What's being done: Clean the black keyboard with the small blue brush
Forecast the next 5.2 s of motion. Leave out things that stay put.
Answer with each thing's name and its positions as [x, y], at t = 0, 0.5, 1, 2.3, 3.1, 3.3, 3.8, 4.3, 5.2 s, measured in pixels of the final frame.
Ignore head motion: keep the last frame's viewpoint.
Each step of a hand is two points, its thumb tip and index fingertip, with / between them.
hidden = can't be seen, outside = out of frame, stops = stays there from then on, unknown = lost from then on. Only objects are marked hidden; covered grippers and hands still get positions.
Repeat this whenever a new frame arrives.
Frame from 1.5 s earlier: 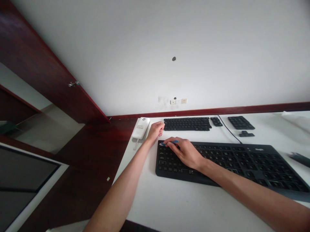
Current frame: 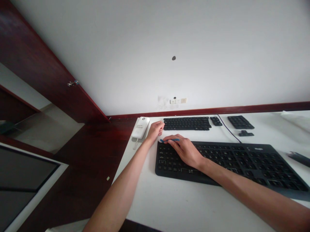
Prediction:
small blue brush: [169, 140] [170, 140] [170, 138] [165, 135] [164, 136] [164, 136] [164, 137] [170, 133] [169, 134]
right hand: [169, 141]/[162, 141] [169, 140]/[163, 140] [170, 137]/[165, 141] [164, 134]/[161, 139] [163, 134]/[162, 141] [163, 135]/[161, 141] [163, 135]/[164, 143] [168, 132]/[167, 138] [167, 132]/[167, 138]

